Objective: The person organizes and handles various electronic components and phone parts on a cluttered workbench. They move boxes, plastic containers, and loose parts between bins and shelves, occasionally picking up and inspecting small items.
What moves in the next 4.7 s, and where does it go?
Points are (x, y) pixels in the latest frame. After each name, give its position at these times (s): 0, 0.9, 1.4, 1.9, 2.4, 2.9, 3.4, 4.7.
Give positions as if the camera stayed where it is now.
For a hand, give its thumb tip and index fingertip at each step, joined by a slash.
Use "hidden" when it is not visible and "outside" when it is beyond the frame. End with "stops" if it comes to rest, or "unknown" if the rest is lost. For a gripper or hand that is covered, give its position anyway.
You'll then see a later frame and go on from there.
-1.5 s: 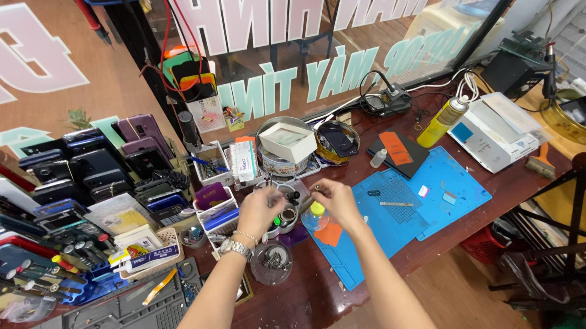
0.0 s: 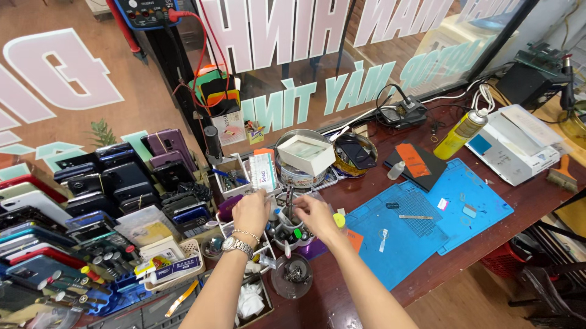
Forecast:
thin metal strip: (416, 217) (416, 217) (416, 217) (416, 217) (416, 217) (416, 217) (418, 210) (318, 225)
white plastic tube: hidden (298, 182) (323, 182) (289, 198) (290, 204) (304, 207) stops
left hand: (269, 202)/(265, 198) (292, 178)/(289, 169) (294, 199)/(296, 197) (279, 209)/(279, 203) (286, 198)/(289, 200) (353, 218)/(362, 220) (397, 224)/(400, 225) (308, 234)/(309, 234)
right hand: (298, 209)/(296, 202) (297, 187)/(302, 179) (320, 181)/(326, 181) (289, 204)/(291, 197) (295, 210)/(296, 194) (372, 212)/(371, 207) (421, 216)/(422, 210) (325, 223)/(324, 220)

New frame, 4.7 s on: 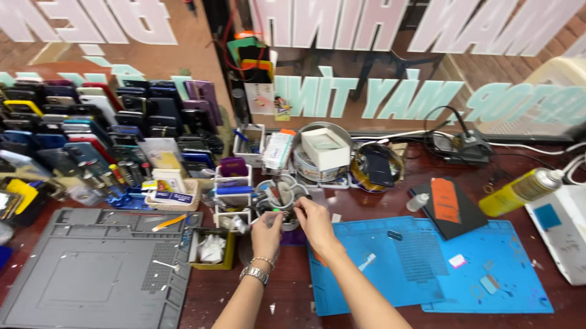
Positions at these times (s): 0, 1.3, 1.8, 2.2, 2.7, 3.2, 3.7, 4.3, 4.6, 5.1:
small clear bag of parts: hidden (469, 263) (468, 268) (426, 248) (296, 253) (197, 253) (172, 231) (135, 227) (138, 226) (179, 221)
small light-blue square piece: (489, 284) (484, 273) (467, 280) (415, 261) (307, 250) (232, 240) (211, 216) hidden hidden hidden
left hand: (281, 214)/(284, 215) (482, 268)/(479, 268) (483, 275)/(479, 272) (440, 250)/(438, 253) (310, 249)/(307, 249) (212, 245)/(212, 247) (185, 223)/(186, 225) (130, 218)/(146, 212) (135, 217)/(148, 210) (181, 214)/(185, 211)
right hand: (295, 209)/(296, 206) (503, 274)/(510, 272) (499, 283)/(505, 281) (442, 255)/(445, 251) (317, 253)/(318, 249) (225, 244)/(225, 240) (198, 215)/(198, 213) (149, 186)/(146, 185) (148, 193)/(148, 190) (185, 223)/(187, 222)

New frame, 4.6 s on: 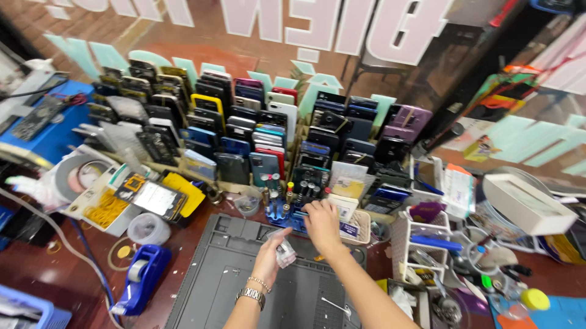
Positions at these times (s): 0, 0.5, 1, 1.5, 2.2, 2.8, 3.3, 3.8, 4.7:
dark phone back cover: (582, 224) (582, 224) (582, 224) (582, 224) (582, 224) (582, 224) (582, 224) (582, 224) outside
small clear bag of parts: (282, 249) (331, 254) (320, 281) (313, 287) hidden hidden hidden hidden hidden
white cotton swab: (335, 305) (335, 305) (336, 303) (336, 300) (351, 286) (384, 306) hidden hidden hidden
left hand: (280, 238)/(290, 231) (336, 247)/(335, 241) (316, 278)/(312, 271) (310, 281)/(305, 274) (328, 275)/(318, 258) (511, 309)/(507, 302) (574, 295)/(568, 287) (585, 245)/(570, 236) outside
right hand: (306, 217)/(306, 214) (338, 257)/(338, 255) (357, 289)/(352, 277) (343, 307)/(342, 295) (345, 291)/(354, 275) (517, 319)/(513, 303) outside outside outside

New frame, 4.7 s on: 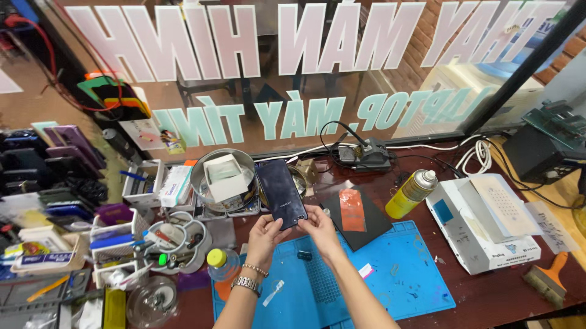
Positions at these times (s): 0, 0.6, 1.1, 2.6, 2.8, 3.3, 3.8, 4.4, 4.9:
dark phone back cover: (281, 193) (226, 250) outside outside outside outside outside outside hidden
left hand: (280, 220)/(280, 218) (218, 285)/(218, 278) outside outside outside outside outside outside outside
right hand: (301, 220)/(300, 208) (245, 248)/(240, 232) (111, 315)/(111, 272) outside outside outside outside outside outside

